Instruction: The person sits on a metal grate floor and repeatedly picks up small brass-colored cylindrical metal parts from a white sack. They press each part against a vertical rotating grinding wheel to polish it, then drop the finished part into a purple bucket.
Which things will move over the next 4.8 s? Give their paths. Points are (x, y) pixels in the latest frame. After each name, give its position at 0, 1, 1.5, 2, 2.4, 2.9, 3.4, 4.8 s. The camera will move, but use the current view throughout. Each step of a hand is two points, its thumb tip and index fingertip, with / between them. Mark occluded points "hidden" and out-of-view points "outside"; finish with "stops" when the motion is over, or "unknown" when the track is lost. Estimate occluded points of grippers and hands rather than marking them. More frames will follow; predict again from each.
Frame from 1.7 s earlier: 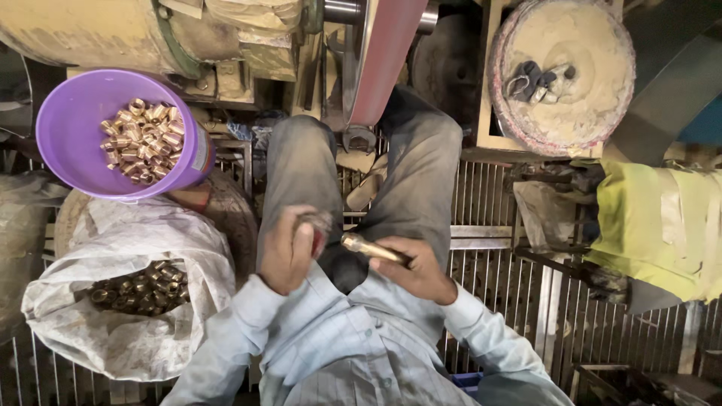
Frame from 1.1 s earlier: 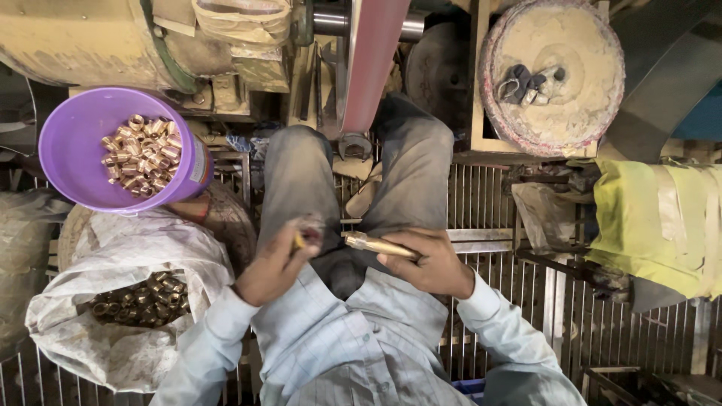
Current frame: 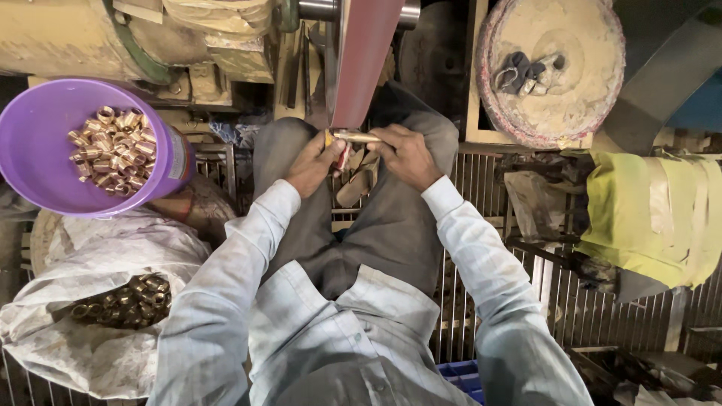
brass holder rod: (365, 138) (363, 135) (365, 135) (375, 157) (366, 142) (361, 136) stops
left hand: (340, 143)/(347, 141) (341, 137)/(347, 139) (344, 142)/(350, 140) (343, 158)/(346, 142) (342, 146)/(350, 143) stops
right hand: (371, 145)/(371, 132) (368, 137)/(368, 133) (371, 143)/(371, 129) (379, 148)/(378, 169) (373, 151)/(372, 132) stops

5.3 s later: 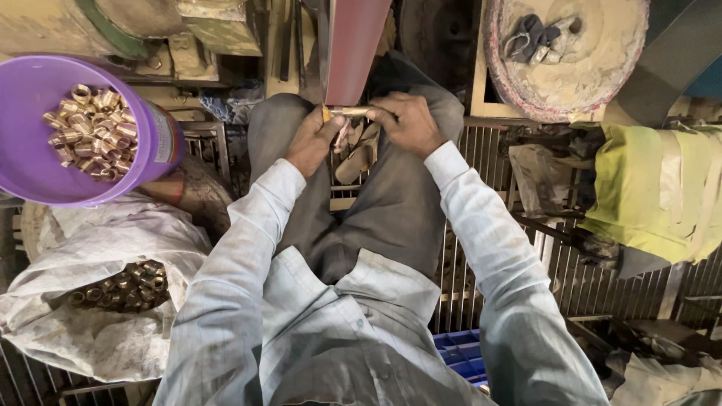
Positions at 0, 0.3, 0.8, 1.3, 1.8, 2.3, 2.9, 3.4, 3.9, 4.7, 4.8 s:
brass holder rod: (358, 111) (356, 111) (359, 113) (365, 119) (365, 112) (358, 112) (351, 110) (360, 112) (353, 174) (283, 258) (279, 260)
small brass fitting: (337, 111) (336, 111) (337, 112) (343, 115) (339, 110) (336, 111) (334, 110) (335, 111) (327, 168) (256, 251) (253, 252)
yellow support tool with rag: (331, 118) (329, 118) (329, 120) (335, 121) (332, 117) (329, 119) (327, 117) (327, 119) (319, 174) (241, 249) (237, 249)
left hand: (341, 118)/(347, 117) (340, 116)/(346, 114) (340, 118)/(347, 115) (345, 128)/(354, 113) (344, 119)/(353, 116) (341, 118)/(348, 114) (340, 116)/(346, 114) (340, 118)/(347, 117) (330, 184)/(338, 156) (263, 246)/(273, 245) (255, 242)/(267, 243)
right hand: (369, 112)/(369, 102) (369, 105)/(374, 111) (368, 99)/(372, 121) (382, 119)/(382, 133) (375, 121)/(369, 101) (371, 116)/(367, 102) (364, 107)/(375, 118) (363, 99)/(366, 122) (366, 185)/(363, 194) (288, 273)/(305, 270) (282, 277)/(301, 268)

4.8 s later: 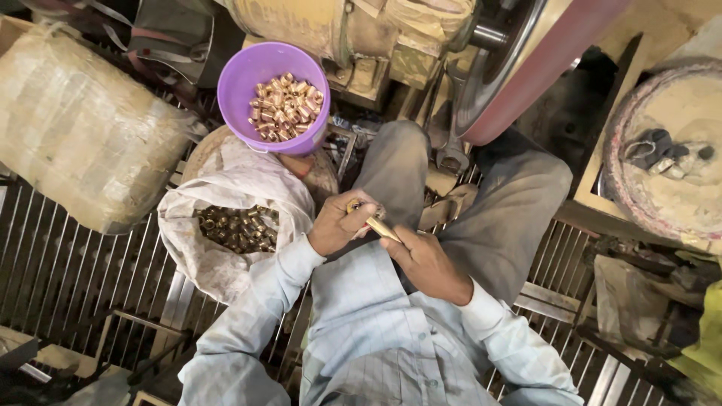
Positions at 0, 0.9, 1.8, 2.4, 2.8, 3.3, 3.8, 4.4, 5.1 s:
brass holder rod: (385, 230) (383, 242) (400, 239) (400, 238) (395, 227) (400, 221) (400, 216) (412, 214) (419, 225)
yellow support tool with rag: (357, 209) (363, 221) hidden hidden hidden hidden hidden (374, 231) (381, 212)
left hand: (374, 208)/(379, 214) (376, 208)/(383, 228) (239, 85)/(226, 76) (244, 213)/(244, 215) (244, 205)/(240, 198) (249, 216)/(248, 211) (243, 200)/(233, 191) (391, 216)/(393, 212) (403, 230)/(402, 217)
right hand: (384, 243)/(397, 246) (378, 255)/(381, 255) (397, 249)/(409, 248) (396, 246)/(408, 247) (392, 237)/(399, 234) (394, 228)/(401, 221) (391, 226)/(396, 216) (395, 224)/(405, 201) (405, 228)/(410, 219)

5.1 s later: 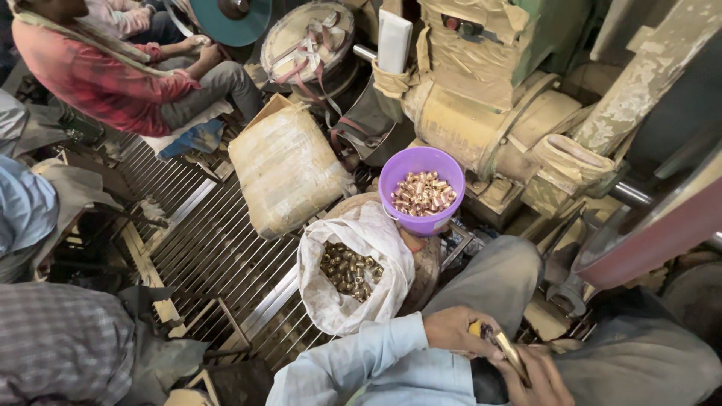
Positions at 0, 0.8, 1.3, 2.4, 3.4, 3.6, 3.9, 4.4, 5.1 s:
brass holder rod: (514, 360) (529, 380) (533, 384) outside outside outside (581, 376) (596, 330) (593, 320)
small brass fitting: (496, 337) (512, 358) (522, 360) (525, 384) (546, 382) (540, 376) (558, 352) (575, 317) (575, 307)
yellow support tool with rag: (479, 329) (487, 345) (492, 348) hidden (497, 336) (526, 364) (542, 348) (561, 316) (564, 308)
left hand: (497, 356)/(499, 344) (505, 352)/(517, 357) (510, 355)/(523, 357) (536, 369)/(530, 376) (496, 349)/(501, 331) (528, 382)/(546, 367) (549, 362)/(556, 361) (571, 325)/(573, 330) (577, 315)/(583, 319)
right hand: (499, 356)/(508, 349) (521, 389)/(539, 378) (522, 388)/(517, 375) (536, 400)/(519, 404) outside (565, 405)/outside (578, 384)/(589, 374) (596, 339)/(608, 330) (598, 329)/(603, 324)

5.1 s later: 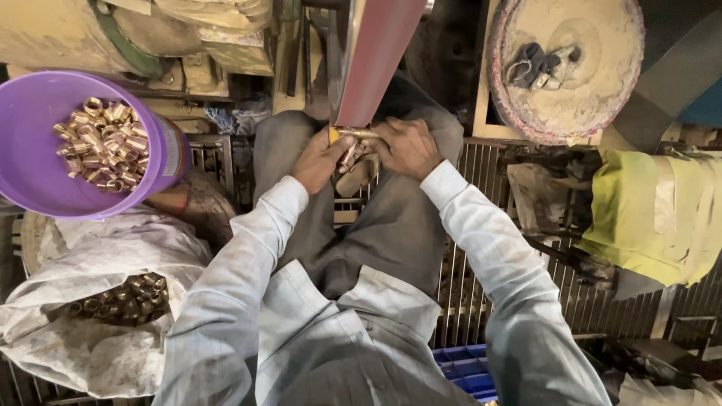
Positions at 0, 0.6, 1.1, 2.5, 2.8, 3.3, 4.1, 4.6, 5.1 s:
brass holder rod: (364, 133) (370, 133) (380, 173) (372, 135) (366, 137) (369, 150) (363, 134) stops
small brass fitting: (345, 132) (347, 132) (358, 171) (349, 135) (350, 136) (350, 147) (345, 134) stops
yellow support tool with rag: (338, 139) (339, 139) (347, 175) (342, 142) (343, 143) (342, 151) (338, 140) stops
left hand: (352, 138)/(358, 136) (352, 137)/(358, 134) (360, 185)/(360, 159) (356, 143)/(361, 137) (356, 144)/(360, 132) (357, 158)/(361, 138) (353, 142)/(358, 134) stops
right hand: (372, 139)/(373, 131) (372, 140)/(364, 130) (384, 185)/(386, 169) (373, 143)/(369, 131) (372, 132)/(379, 148) (379, 157)/(377, 143) (371, 141)/(366, 125) (367, 135)/(361, 127) (365, 132)/(361, 132)

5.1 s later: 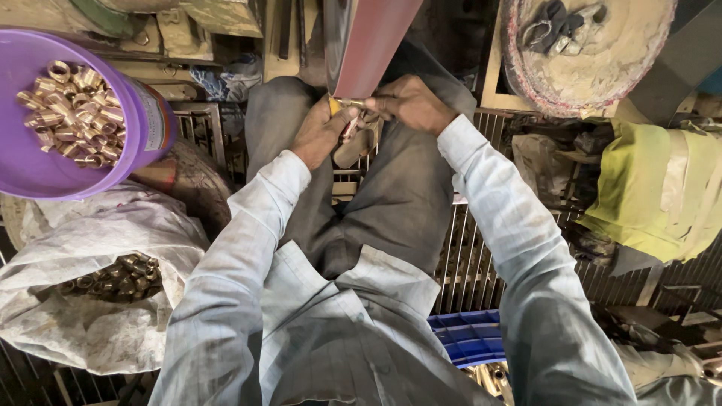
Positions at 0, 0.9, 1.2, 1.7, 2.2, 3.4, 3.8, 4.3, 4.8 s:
brass holder rod: (361, 103) (386, 171) (387, 199) (372, 115) (367, 106) (379, 176) (375, 119) (370, 108) (373, 109)
small brass fitting: (344, 101) (351, 168) (357, 192) (352, 111) (348, 105) (355, 171) (354, 116) (351, 106) (351, 109)
yellow support tool with rag: (337, 109) (339, 166) (346, 190) (343, 118) (340, 112) (346, 171) (346, 120) (344, 115) (343, 115)
left hand: (354, 109)/(358, 103) (353, 183)/(357, 155) (362, 210)/(364, 178) (359, 122)/(369, 119) (354, 112)/(361, 109) (362, 187)/(360, 155) (363, 128)/(371, 115) (360, 117)/(366, 111) (360, 120)/(367, 112)
right hand: (369, 102)/(365, 101) (384, 188)/(381, 168) (388, 211)/(397, 188) (379, 126)/(380, 109) (372, 112)/(375, 101) (390, 184)/(392, 165) (384, 129)/(385, 109) (378, 109)/(377, 101) (379, 118)/(378, 102)

